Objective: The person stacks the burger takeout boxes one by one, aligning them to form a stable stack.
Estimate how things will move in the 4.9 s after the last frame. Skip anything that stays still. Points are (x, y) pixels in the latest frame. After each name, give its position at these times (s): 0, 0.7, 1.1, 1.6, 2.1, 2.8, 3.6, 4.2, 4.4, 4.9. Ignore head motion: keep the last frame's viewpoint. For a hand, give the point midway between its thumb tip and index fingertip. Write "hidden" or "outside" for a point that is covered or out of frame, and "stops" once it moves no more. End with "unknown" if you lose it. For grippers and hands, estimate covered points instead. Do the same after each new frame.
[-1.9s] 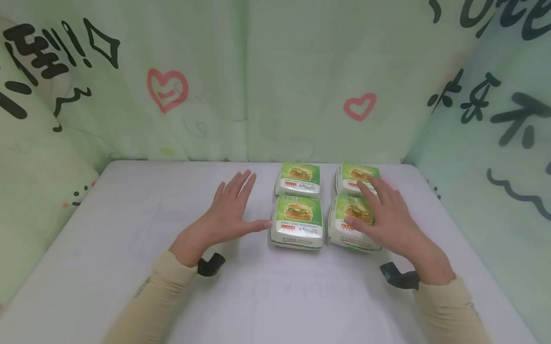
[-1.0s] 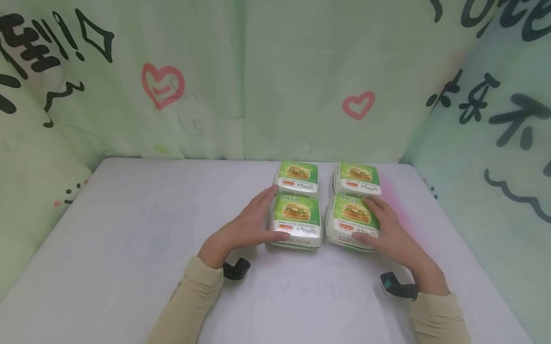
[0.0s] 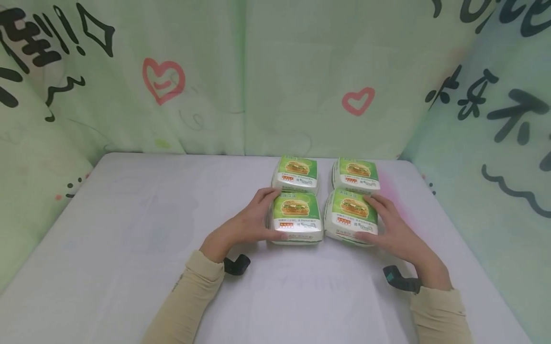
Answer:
green and white burger box: (296, 217) (279, 217) (267, 227) (260, 228) (257, 228) (258, 228) (256, 229) (255, 229) (255, 229) (254, 236)
green and white burger box: (351, 218) (352, 217) (352, 217) (351, 216) (352, 215) (347, 208) (324, 200) (302, 196) (294, 197) (281, 201)
left hand: (292, 210) (274, 212) (264, 221) (257, 221) (255, 220) stops
right hand: (365, 214) (365, 214) (365, 215) (365, 214) (366, 213) (362, 206) (339, 198) (317, 196) (311, 196) (297, 200)

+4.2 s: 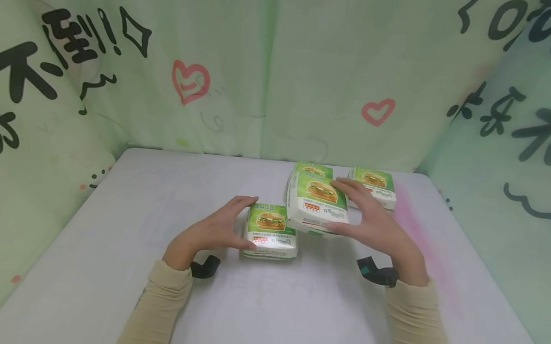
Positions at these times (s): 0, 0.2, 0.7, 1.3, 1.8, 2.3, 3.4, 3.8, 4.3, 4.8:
green and white burger box: (270, 230) (270, 230) (269, 237) (268, 248) (268, 251) stops
green and white burger box: (319, 202) (311, 202) (298, 205) (282, 209) (274, 213) stops
right hand: (334, 203) (328, 202) (314, 205) (298, 210) (291, 214) (289, 214) (308, 203) (322, 193) (326, 186) (328, 183)

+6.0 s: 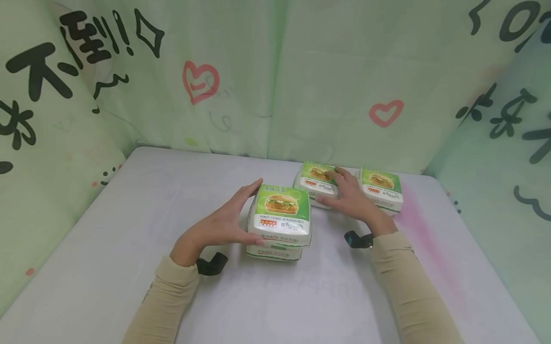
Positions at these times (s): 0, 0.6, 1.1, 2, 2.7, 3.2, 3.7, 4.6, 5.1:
green and white burger box: (317, 183) (315, 184) (315, 184) (318, 181) (317, 174) (318, 169) (319, 164) (315, 167) (304, 177)
right hand: (328, 185) (330, 183) (330, 184) (333, 179) (335, 171) (335, 168) (338, 166) (335, 169) (324, 177)

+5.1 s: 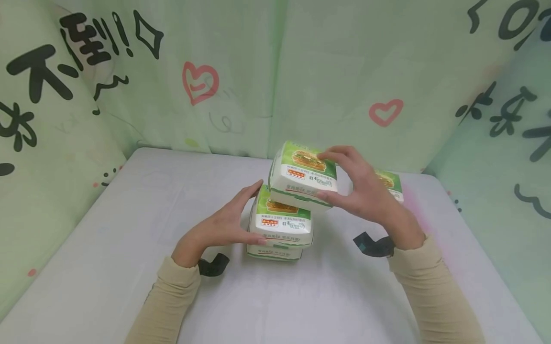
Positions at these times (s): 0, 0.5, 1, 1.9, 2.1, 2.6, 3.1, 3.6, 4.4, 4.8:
green and white burger box: (282, 219) (282, 228) (281, 233) stops
green and white burger box: (304, 177) (294, 186) (288, 192) stops
left hand: (273, 208) (274, 210) (274, 213) (273, 214) (273, 214) (268, 206) (264, 195) (267, 190) stops
right hand: (324, 176) (315, 187) (307, 195) (308, 196) (309, 196) (318, 193) (337, 183) (360, 179) (374, 182) (379, 185)

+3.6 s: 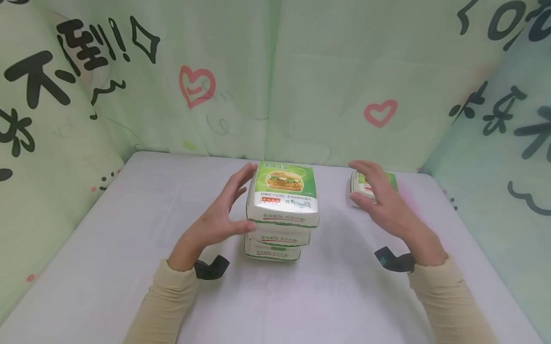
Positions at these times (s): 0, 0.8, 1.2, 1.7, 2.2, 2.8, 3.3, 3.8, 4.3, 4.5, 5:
green and white burger box: (372, 188) (372, 188) (372, 188) (373, 188) (372, 188) (368, 191) (362, 194) (361, 196) (359, 194) (358, 191) (354, 185)
right hand: (356, 179) (369, 182) (375, 185) (382, 183) (381, 184) (381, 188) (378, 193) (375, 195) (376, 193) (377, 189) (375, 183)

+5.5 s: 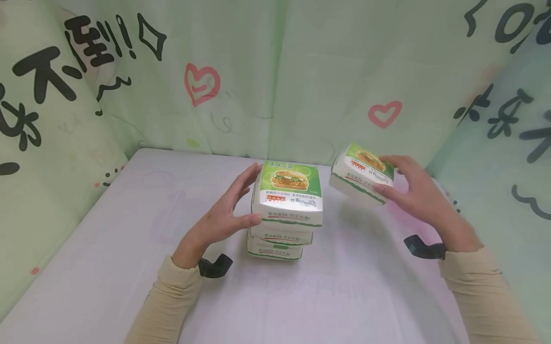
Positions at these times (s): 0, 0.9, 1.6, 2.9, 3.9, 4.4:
green and white burger box: (362, 175) (359, 158) (341, 155) (307, 160) stops
right hand: (381, 173) (379, 156) (364, 151) (330, 156) (331, 159) (340, 156)

